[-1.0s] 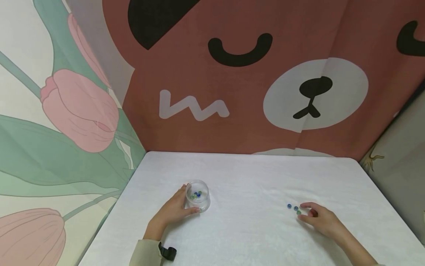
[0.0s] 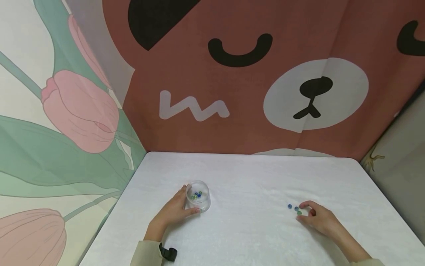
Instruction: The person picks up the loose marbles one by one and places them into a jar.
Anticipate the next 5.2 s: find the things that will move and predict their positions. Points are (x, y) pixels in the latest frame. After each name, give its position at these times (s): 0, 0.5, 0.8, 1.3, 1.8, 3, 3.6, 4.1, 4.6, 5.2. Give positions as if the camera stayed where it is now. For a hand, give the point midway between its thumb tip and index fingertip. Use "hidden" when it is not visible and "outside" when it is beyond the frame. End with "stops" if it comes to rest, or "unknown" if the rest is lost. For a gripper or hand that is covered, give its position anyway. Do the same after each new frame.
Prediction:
green glass marble: (299, 213) (299, 213) (300, 212) (301, 210) (301, 208) (294, 199) (286, 197) (277, 195) (269, 193) (258, 191)
right hand: (300, 211) (299, 212) (301, 212) (302, 210) (303, 208) (295, 200) (286, 198) (277, 196) (270, 194) (259, 192)

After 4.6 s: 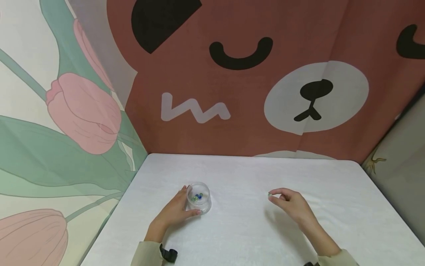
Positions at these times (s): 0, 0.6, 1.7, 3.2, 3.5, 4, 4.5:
green glass marble: (270, 195) (259, 193) (238, 192) (208, 191) (204, 192) stops
right hand: (271, 196) (259, 194) (239, 194) (208, 194) (205, 194) stops

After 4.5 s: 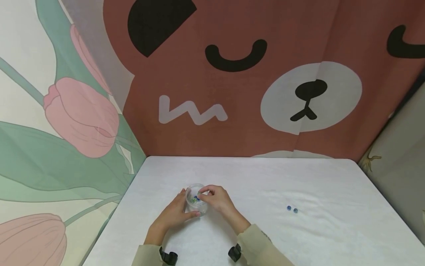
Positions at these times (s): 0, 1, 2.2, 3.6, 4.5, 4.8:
right hand: (200, 196) (200, 192) (220, 191) (253, 195) (279, 200) (288, 202)

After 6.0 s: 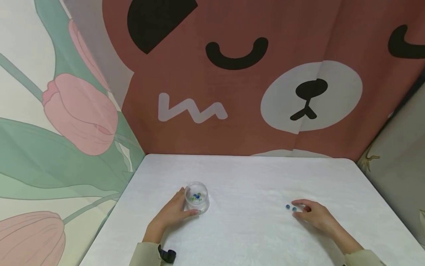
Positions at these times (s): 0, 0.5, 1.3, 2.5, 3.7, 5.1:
blue-green glass marble: (294, 209) (294, 209) (291, 207) (275, 197) (249, 193) (221, 191)
right hand: (295, 209) (296, 210) (293, 208) (277, 199) (250, 196) (221, 193)

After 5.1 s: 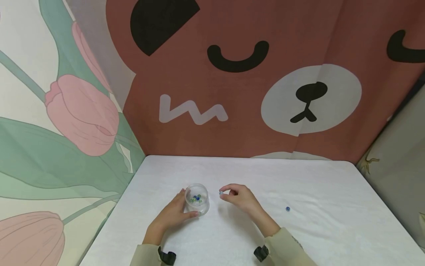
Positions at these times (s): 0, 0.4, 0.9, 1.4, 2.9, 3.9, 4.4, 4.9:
blue-green glass marble: (221, 193) (210, 191) (204, 191) hidden hidden hidden hidden hidden
right hand: (222, 195) (211, 194) (205, 194) (201, 193) (235, 190) (270, 196) (285, 202) (289, 207)

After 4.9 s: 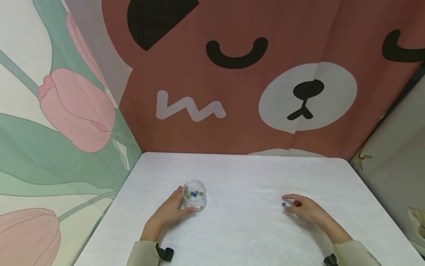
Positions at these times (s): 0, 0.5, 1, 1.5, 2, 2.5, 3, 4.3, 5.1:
blue glass marble: (284, 204) (284, 204) (284, 203) (272, 198) (263, 195) (251, 191) (239, 189) (205, 188) (197, 189)
right hand: (285, 203) (285, 203) (284, 204) (273, 200) (264, 197) (252, 193) (240, 190) (205, 190) (197, 190)

